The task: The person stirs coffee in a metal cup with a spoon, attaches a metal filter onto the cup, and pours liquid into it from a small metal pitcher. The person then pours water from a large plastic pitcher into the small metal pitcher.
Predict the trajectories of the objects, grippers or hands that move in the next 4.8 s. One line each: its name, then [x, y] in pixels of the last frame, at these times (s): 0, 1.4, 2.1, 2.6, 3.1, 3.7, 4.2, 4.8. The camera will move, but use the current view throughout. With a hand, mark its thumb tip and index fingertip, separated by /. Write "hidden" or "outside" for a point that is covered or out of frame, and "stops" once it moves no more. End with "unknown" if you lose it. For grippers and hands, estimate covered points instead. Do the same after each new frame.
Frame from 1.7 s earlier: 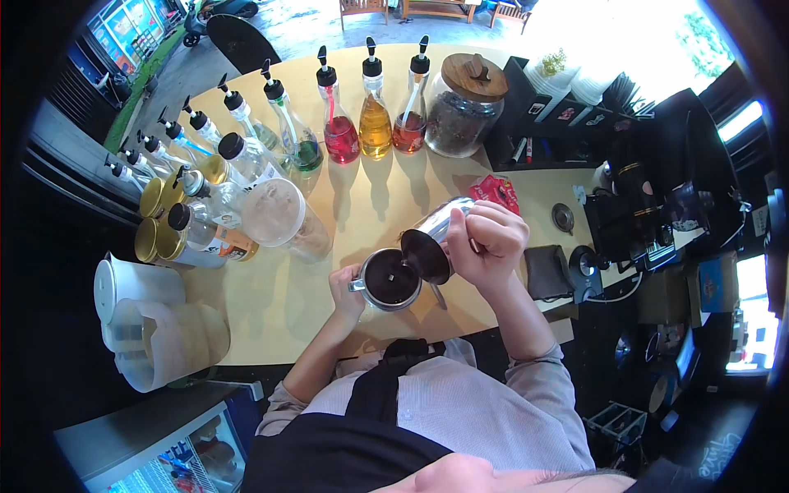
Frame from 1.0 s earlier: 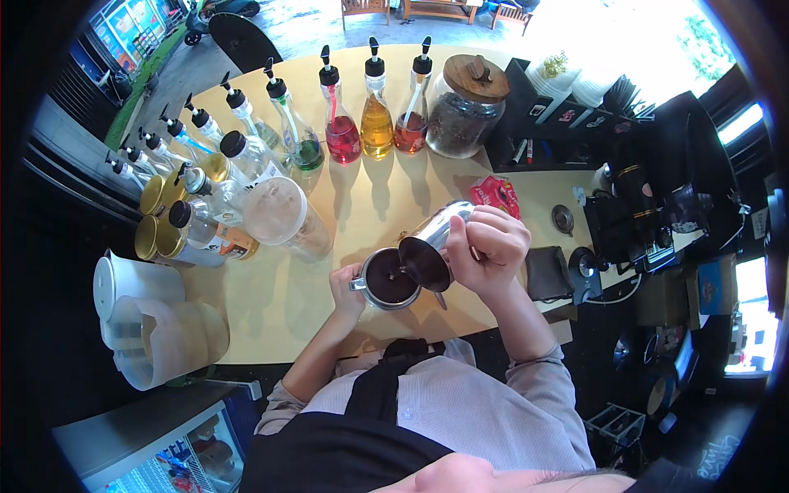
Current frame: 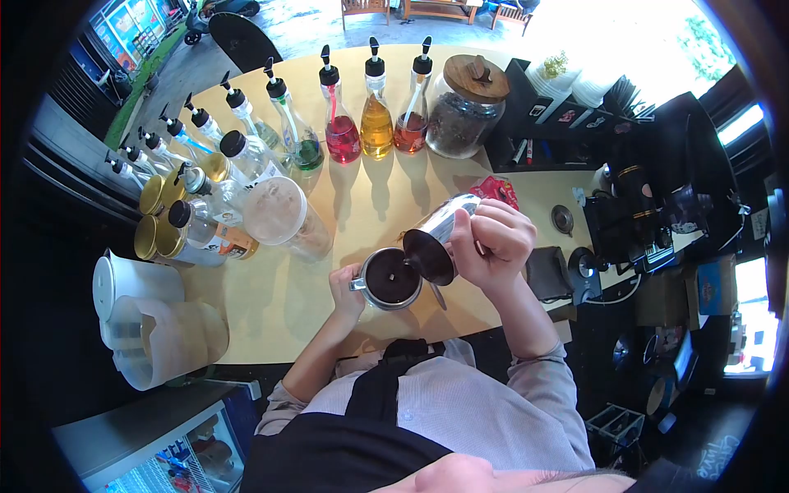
small metal pitcher: [441, 239] [446, 248] [433, 241] [426, 252] [439, 258] [436, 246] [439, 242] [441, 238]
right hand: [460, 208]/[480, 241] [463, 221]/[487, 252] [447, 212]/[472, 244] [446, 227]/[464, 257] [457, 236]/[483, 265] [449, 220]/[476, 252] unknown

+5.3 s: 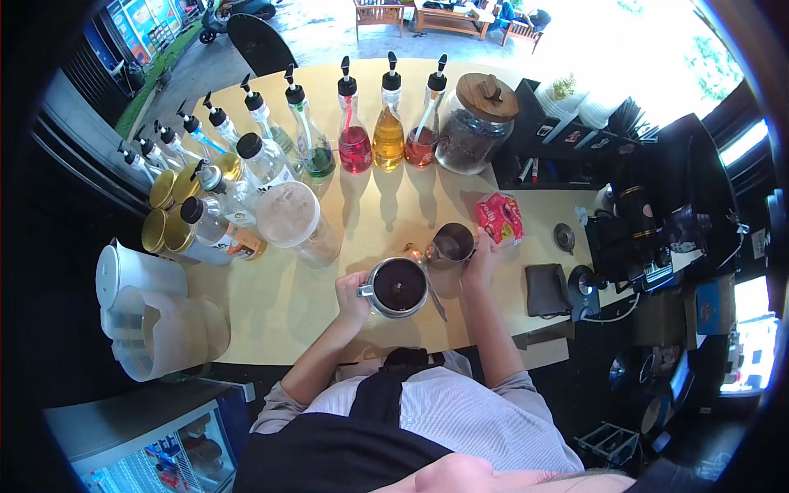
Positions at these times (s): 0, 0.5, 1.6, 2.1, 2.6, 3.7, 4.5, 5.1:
right hand: [481, 226]/[479, 235] [465, 267]/[490, 245] [394, 309]/[417, 258] stops

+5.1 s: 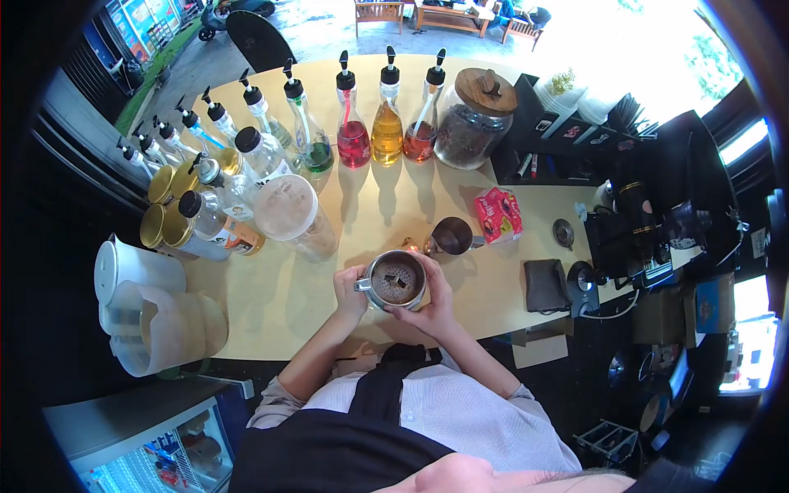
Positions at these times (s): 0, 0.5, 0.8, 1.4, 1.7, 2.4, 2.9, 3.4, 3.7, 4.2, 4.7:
small metal pitcher: [449, 238] [449, 238] [449, 238] [449, 238] [449, 238] [464, 253] [468, 246] [462, 241] [459, 239] [455, 232] [446, 224]
left hand: [353, 264]/[365, 280] [352, 263]/[365, 280] [354, 264]/[365, 281] [351, 263]/[369, 269] [349, 265]/[371, 268] [366, 271]/[388, 277] [369, 273]/[386, 279] [369, 273]/[382, 281] [365, 275]/[383, 275] stops
right hand: [390, 304]/[415, 250] [390, 303]/[415, 251] [390, 303]/[414, 249] [470, 282]/[491, 254] [472, 251]/[489, 234] [496, 235]/[492, 250] [506, 199]/[506, 226] [484, 201]/[500, 227] [475, 209]/[495, 233] [469, 208]/[495, 233] [460, 199]/[483, 224]

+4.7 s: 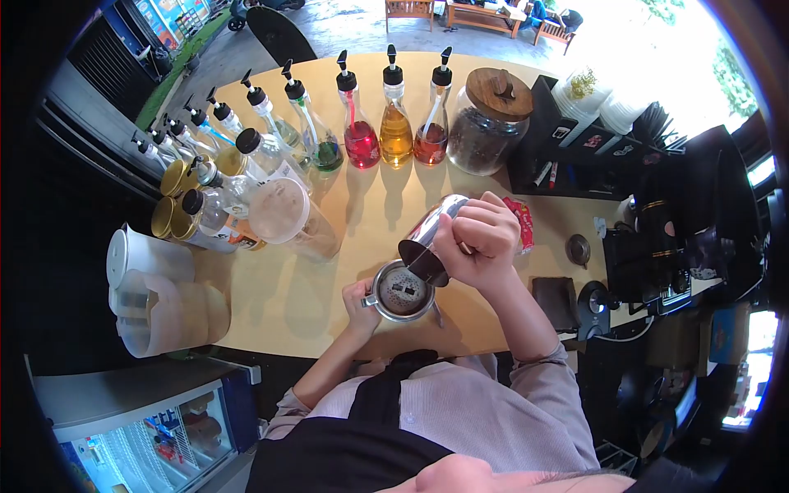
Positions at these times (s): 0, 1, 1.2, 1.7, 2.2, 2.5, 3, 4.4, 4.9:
small metal pitcher: [435, 239] [416, 240] [416, 242] [424, 253] [435, 258] [441, 262] [449, 259] [446, 248] [443, 245]
right hand: [446, 215]/[469, 245] [422, 224]/[452, 251] [421, 229]/[449, 253] [432, 237]/[464, 264] unknown

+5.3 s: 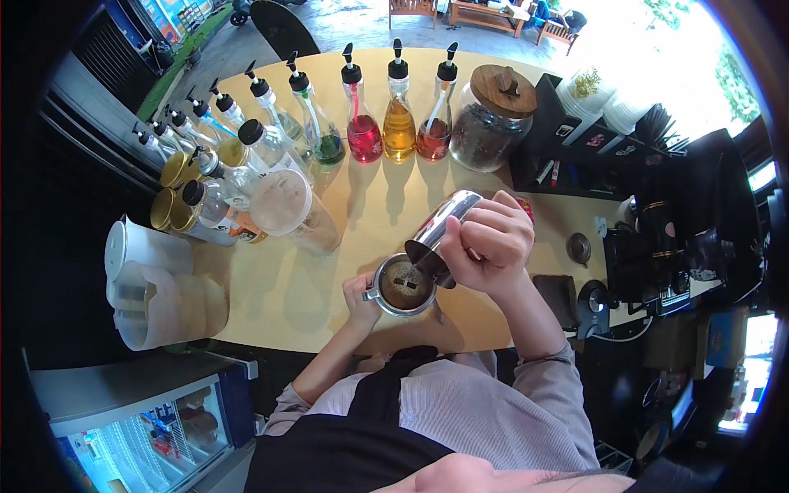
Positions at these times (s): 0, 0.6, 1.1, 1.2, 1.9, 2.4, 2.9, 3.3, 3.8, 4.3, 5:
small metal pitcher: [442, 237] [435, 236] [429, 238] [428, 238] [416, 243] [423, 251] [444, 255] [452, 252] [451, 246] [447, 241] [439, 236]

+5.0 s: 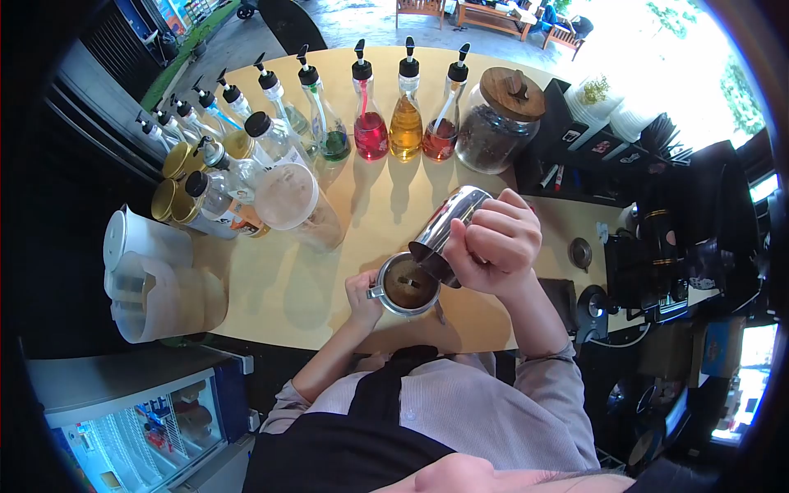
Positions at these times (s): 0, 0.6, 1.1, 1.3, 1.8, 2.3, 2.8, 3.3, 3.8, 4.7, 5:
right hand: [457, 218]/[486, 251] [451, 217]/[479, 249] [444, 217]/[476, 250] [442, 220]/[474, 252] [437, 231]/[466, 259] [449, 237]/[477, 266] [454, 232]/[483, 262] [446, 224]/[478, 255] [439, 223]/[472, 254] [490, 190]/[498, 216] [489, 221]/[489, 237]

